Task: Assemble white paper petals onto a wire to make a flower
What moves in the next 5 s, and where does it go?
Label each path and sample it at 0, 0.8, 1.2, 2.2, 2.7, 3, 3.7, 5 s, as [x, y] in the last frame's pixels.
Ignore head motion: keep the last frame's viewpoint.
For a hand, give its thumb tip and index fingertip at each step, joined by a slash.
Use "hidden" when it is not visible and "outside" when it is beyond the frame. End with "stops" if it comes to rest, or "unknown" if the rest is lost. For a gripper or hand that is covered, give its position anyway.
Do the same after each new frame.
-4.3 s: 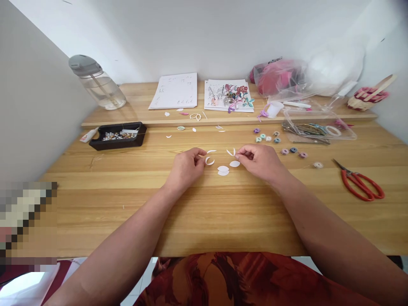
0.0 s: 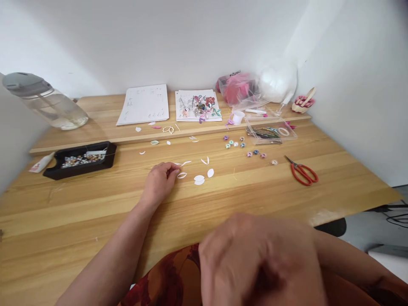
small white spool of gold wire: [274, 162] [274, 162] [275, 162] [249, 199] [257, 190] [258, 193] [257, 192] [231, 191]
left hand: [179, 170]/[180, 171] [183, 172]/[181, 172] [179, 166]/[179, 166] [248, 205]/[244, 195] [244, 209]/[241, 206] [250, 199]/[247, 185] [256, 217]/[250, 221] [228, 197]/[230, 191]

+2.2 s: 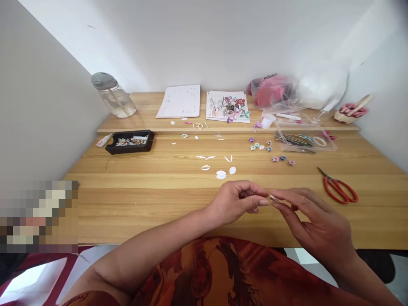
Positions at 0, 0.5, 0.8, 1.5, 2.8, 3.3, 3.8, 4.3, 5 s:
small white spool of gold wire: [273, 198] [283, 193] [283, 195] [284, 194] [255, 189] [254, 196] [244, 178] [250, 188] [250, 191]
left hand: [272, 202]/[268, 194] [267, 206]/[263, 205] [275, 197]/[273, 185] [277, 218]/[269, 222] [251, 193]/[253, 188] [253, 199]/[252, 193] [246, 181]/[240, 175] [250, 191]/[246, 185] [251, 195]/[247, 188]
right hand: [279, 205]/[273, 193] [285, 199]/[284, 186] [284, 203]/[283, 189] [289, 199]/[281, 190] [257, 189]/[255, 191] [257, 188]/[258, 195] [257, 191]/[257, 196] [255, 181]/[256, 186] [256, 181]/[255, 185]

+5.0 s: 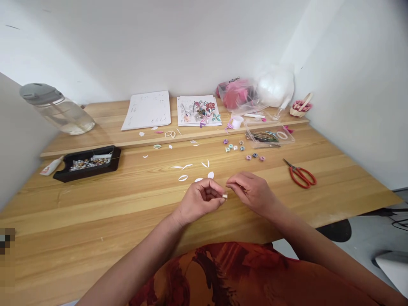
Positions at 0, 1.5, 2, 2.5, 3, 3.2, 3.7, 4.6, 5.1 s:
small white spool of gold wire: [225, 196] [218, 185] [218, 185] [221, 193] [222, 192] [221, 189] [223, 191] [244, 168] [244, 168]
left hand: [227, 201]/[223, 194] [220, 189]/[216, 182] [219, 188]/[215, 183] [224, 196]/[219, 191] [223, 197]/[218, 191] [223, 193]/[216, 188] [225, 193]/[219, 187] [188, 169]/[193, 168] [177, 171]/[179, 170]
right hand: [231, 185]/[230, 188] [224, 191]/[227, 193] [224, 190]/[226, 193] [229, 189]/[223, 191] [232, 196]/[219, 198] [229, 197]/[222, 198] [224, 197]/[221, 186] [253, 165]/[253, 161] [259, 164]/[255, 160]

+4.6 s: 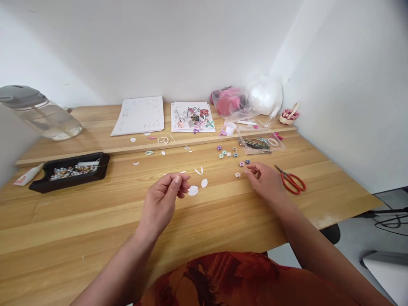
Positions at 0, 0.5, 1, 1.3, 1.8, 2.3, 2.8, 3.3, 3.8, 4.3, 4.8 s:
white paper petal loop: [176, 186] [176, 186] [176, 186] [176, 186] [176, 186] [176, 186] [176, 186] [176, 186] [176, 186] [165, 177] hidden
left hand: [180, 177]/[186, 176] [170, 178]/[172, 177] [167, 175]/[170, 176] [166, 174]/[169, 177] [174, 183]/[172, 182] [174, 185]/[174, 184] [172, 185]/[174, 187] [164, 177]/[170, 177] [166, 175]/[167, 177] stops
right hand: [247, 171]/[247, 167] [252, 170]/[248, 166] [254, 169]/[250, 165] [254, 169]/[250, 165] [252, 169]/[249, 166] [252, 169]/[249, 165] [254, 168]/[251, 165] [190, 205]/[184, 196] [160, 247]/[159, 224] [152, 285]/[151, 244] [170, 293]/[169, 292]

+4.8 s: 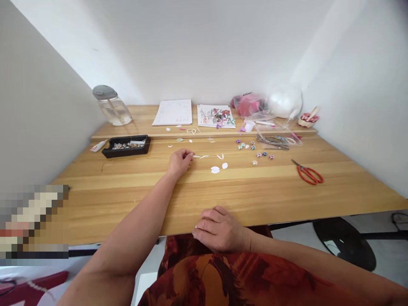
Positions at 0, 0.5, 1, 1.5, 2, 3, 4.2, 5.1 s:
small white spool of gold wire: [255, 162] [255, 162] [255, 162] [255, 162] [255, 162] [256, 158] [240, 136] [236, 136]
left hand: [194, 153]/[193, 155] [219, 166]/[221, 176] [220, 173]/[221, 173] [215, 163]/[212, 162] [210, 159]/[206, 157] stops
right hand: [198, 232]/[197, 233] [222, 184]/[214, 183] [218, 185]/[211, 184] [262, 197]/[249, 188] [262, 179]/[254, 173] [257, 158]/[255, 154] [241, 137]/[237, 136] [238, 135]/[232, 136]

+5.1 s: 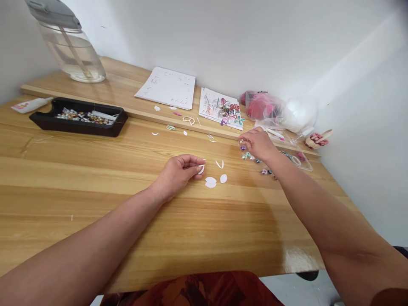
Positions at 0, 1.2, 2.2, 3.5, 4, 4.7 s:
small white spool of gold wire: [242, 141] [250, 141] [263, 173] [258, 180] stops
right hand: [245, 141]/[238, 140] [252, 142]/[247, 139] [265, 175]/[263, 170] [261, 177]/[262, 175] [269, 173]/[264, 175] [270, 171]/[265, 174]

